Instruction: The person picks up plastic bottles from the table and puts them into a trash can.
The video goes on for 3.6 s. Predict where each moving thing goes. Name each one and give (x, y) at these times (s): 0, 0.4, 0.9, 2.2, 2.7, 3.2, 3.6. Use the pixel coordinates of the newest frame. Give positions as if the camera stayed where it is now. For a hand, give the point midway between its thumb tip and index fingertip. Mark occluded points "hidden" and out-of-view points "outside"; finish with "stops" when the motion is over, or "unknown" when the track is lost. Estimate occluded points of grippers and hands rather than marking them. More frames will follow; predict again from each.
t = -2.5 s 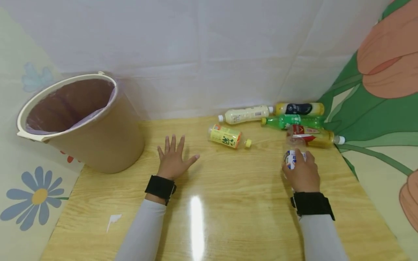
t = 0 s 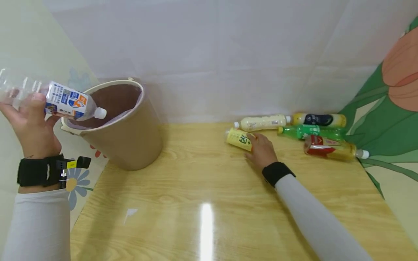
clear bottle with white and blue label: (54, 96) (72, 107) hidden hidden hidden hidden hidden
yellow-label bottle with yellow cap: (243, 141) (243, 141) (232, 150) (178, 137) (123, 119) (67, 101) hidden
left hand: (38, 93) (51, 95) (137, 120) (179, 132) unknown
right hand: (255, 144) (257, 144) (248, 156) (278, 159) (343, 146) (347, 150) unknown

